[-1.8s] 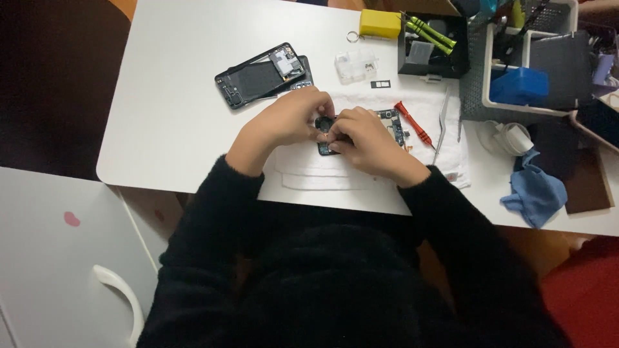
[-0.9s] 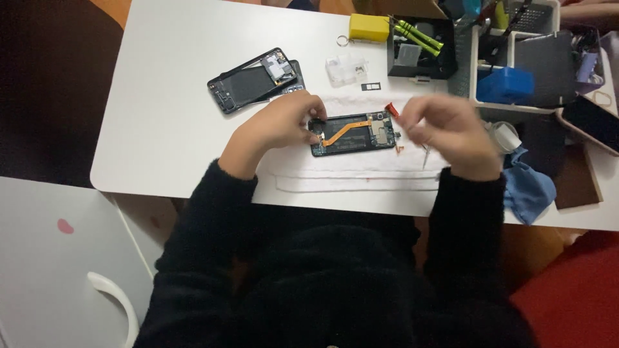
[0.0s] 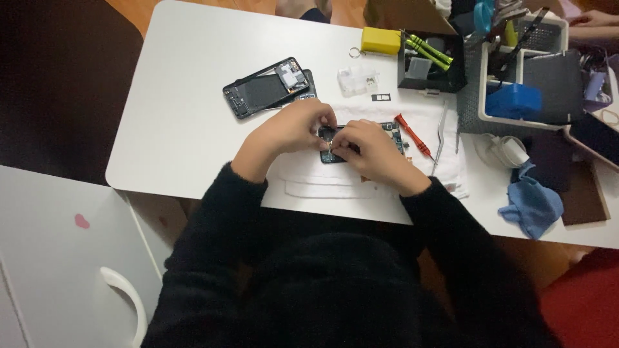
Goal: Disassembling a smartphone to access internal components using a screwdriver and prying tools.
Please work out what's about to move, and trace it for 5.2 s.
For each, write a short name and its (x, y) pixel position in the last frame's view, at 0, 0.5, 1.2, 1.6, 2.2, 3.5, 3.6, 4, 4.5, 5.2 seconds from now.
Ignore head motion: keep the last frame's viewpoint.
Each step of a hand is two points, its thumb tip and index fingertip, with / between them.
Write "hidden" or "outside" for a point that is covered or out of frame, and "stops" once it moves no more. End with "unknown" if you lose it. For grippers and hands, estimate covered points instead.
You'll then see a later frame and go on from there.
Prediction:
angled orange flex cable: hidden hidden (335, 148) (335, 147) (336, 147) (339, 138) (340, 137) (342, 137) (357, 153) (380, 178)
right hand: (338, 151)/(334, 147) (338, 149)/(334, 146) (338, 149)/(334, 147) (336, 148)/(334, 145) (339, 148)/(335, 146) (345, 151)/(341, 140) (345, 148)/(341, 136) (347, 145)/(343, 134) (362, 133)/(367, 132) (342, 144)/(338, 142)

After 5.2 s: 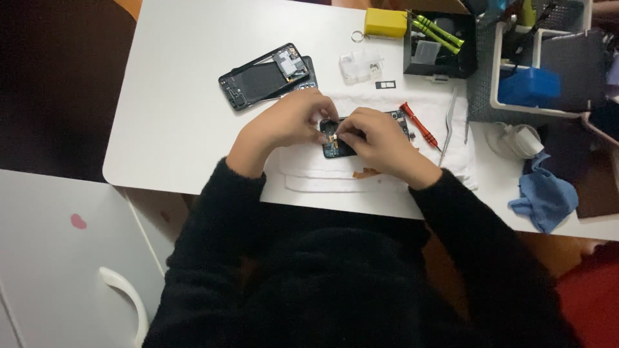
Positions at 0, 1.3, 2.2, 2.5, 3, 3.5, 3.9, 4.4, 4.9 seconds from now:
opened smartphone with exposed battery: (364, 134) (367, 134) (363, 134) (363, 135) (364, 134) (365, 135) (368, 132) (377, 128) (375, 129)
red precision screwdriver: (420, 125) (421, 125) (440, 114) (435, 122) (458, 110) (505, 109) (439, 124) (434, 129) (434, 129)
left hand: (321, 141)/(333, 120) (330, 137)/(335, 116) (333, 162)/(340, 116) (333, 162)/(340, 116) (333, 164)/(341, 117) (334, 163)/(342, 118) (339, 160)/(344, 115) (344, 162)/(352, 108) (341, 162)/(350, 114)
right hand: (344, 136)/(340, 134) (420, 135)/(424, 122) (448, 121)/(444, 114) (432, 126)/(438, 119) (457, 116)/(464, 116) (494, 120)/(483, 113) (442, 128)/(446, 118) (357, 128)/(349, 126) (355, 128)/(350, 128)

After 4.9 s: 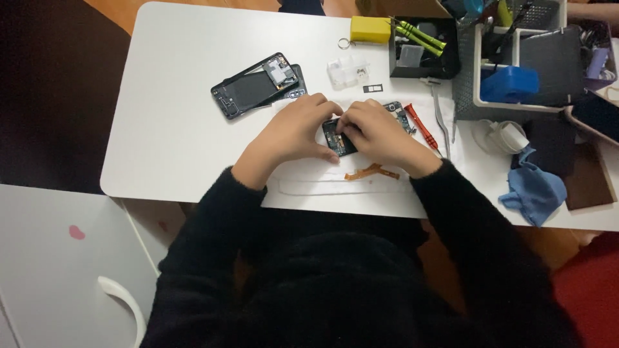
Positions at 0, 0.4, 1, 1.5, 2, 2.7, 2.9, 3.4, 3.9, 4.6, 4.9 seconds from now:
left hand: (334, 164)/(340, 117) (334, 162)/(339, 118) (334, 162)/(337, 122) (335, 163)/(337, 123) (333, 162)/(336, 123) (334, 161)/(335, 122) (338, 164)/(331, 126) stops
right hand: (346, 130)/(341, 130) (348, 129)/(344, 129) (347, 126)/(342, 128) (348, 127)/(343, 128) (348, 129)/(341, 129) (348, 125)/(343, 128) (355, 120)/(348, 122) (349, 131)/(343, 125) stops

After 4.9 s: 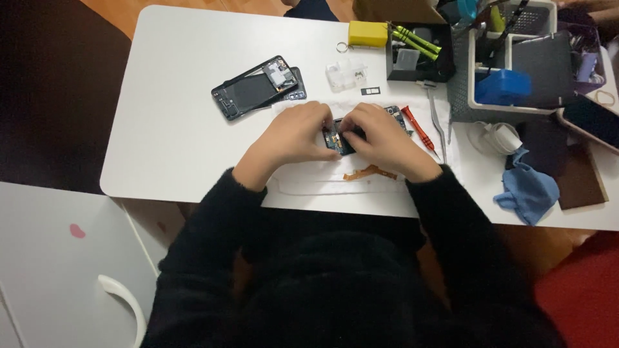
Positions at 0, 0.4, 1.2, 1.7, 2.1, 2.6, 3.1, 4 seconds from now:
red precision screwdriver: (419, 130) (419, 130) (419, 130) (419, 130) (415, 123) (441, 100) (361, 98) (355, 111)
left hand: (337, 157)/(327, 128) (332, 135)/(336, 130) (332, 138)/(336, 133) (330, 137)/(334, 134) (341, 152)/(337, 124) (332, 158)/(338, 103) (330, 157)/(339, 99) (343, 126)/(358, 84)
right hand: (347, 135)/(343, 130) (353, 126)/(351, 122) (352, 127)/(349, 122) (357, 121)/(354, 116) (415, 133)/(427, 135) (437, 99)/(426, 106) (359, 100)/(356, 98) (343, 119)/(347, 118)

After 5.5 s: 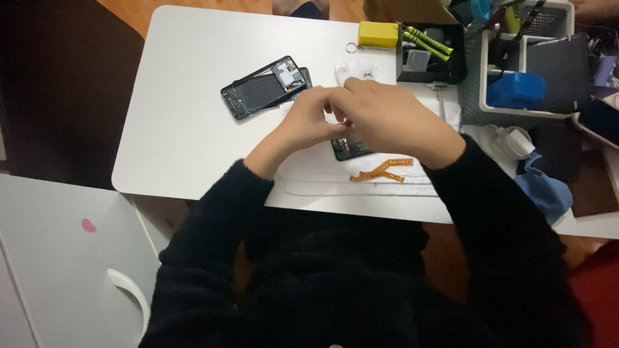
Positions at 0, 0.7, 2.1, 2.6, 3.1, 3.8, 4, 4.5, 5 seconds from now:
red precision screwdriver: (348, 123) (349, 123) hidden (347, 127) (348, 125) (388, 93) (406, 72) (401, 70) (393, 69)
left hand: (357, 133)/(350, 116) (348, 132)/(354, 119) (352, 131)/(351, 122) (354, 134)/(347, 122) (355, 134)/(360, 128) (342, 112)/(354, 102) (352, 87)/(359, 73) (355, 80)/(357, 75) (353, 74)/(354, 73)
right hand: (352, 126)/(342, 113) (360, 117)/(347, 111) (340, 117)/(346, 105) (342, 122)/(348, 105) (350, 128)/(346, 114) (391, 85)/(382, 74) (413, 69)/(409, 52) (404, 70)/(403, 52) (397, 68)/(396, 51)

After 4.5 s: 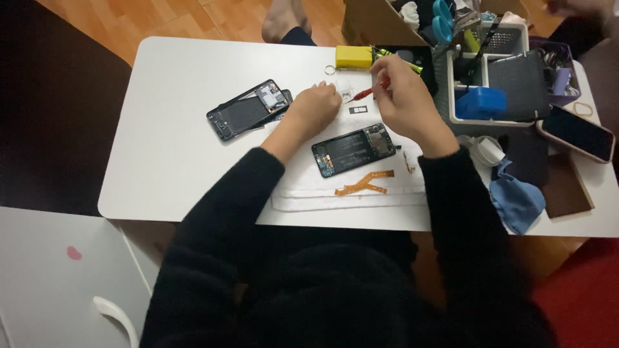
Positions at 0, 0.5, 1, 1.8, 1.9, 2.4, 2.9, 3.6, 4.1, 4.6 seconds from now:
red precision screwdriver: (370, 91) (364, 90) (366, 91) (384, 69) (384, 70) (383, 74) (379, 101) (345, 125) (341, 128) (330, 135)
left hand: (333, 101)/(335, 96) (331, 95)/(331, 94) (337, 99)/(329, 102) (334, 105)/(345, 77) (326, 104)/(345, 94) (329, 101)/(335, 102) (332, 89)/(340, 75) (330, 102)/(338, 88) (326, 98)/(336, 86) (337, 153)/(345, 143)
right hand: (375, 91)/(373, 75) (369, 89)/(367, 74) (371, 90)/(369, 76) (393, 66)/(389, 55) (392, 66)/(389, 55) (390, 70)/(387, 62) (382, 83)/(377, 94) (342, 109)/(342, 122) (332, 125)/(332, 122) (331, 129)/(336, 126)

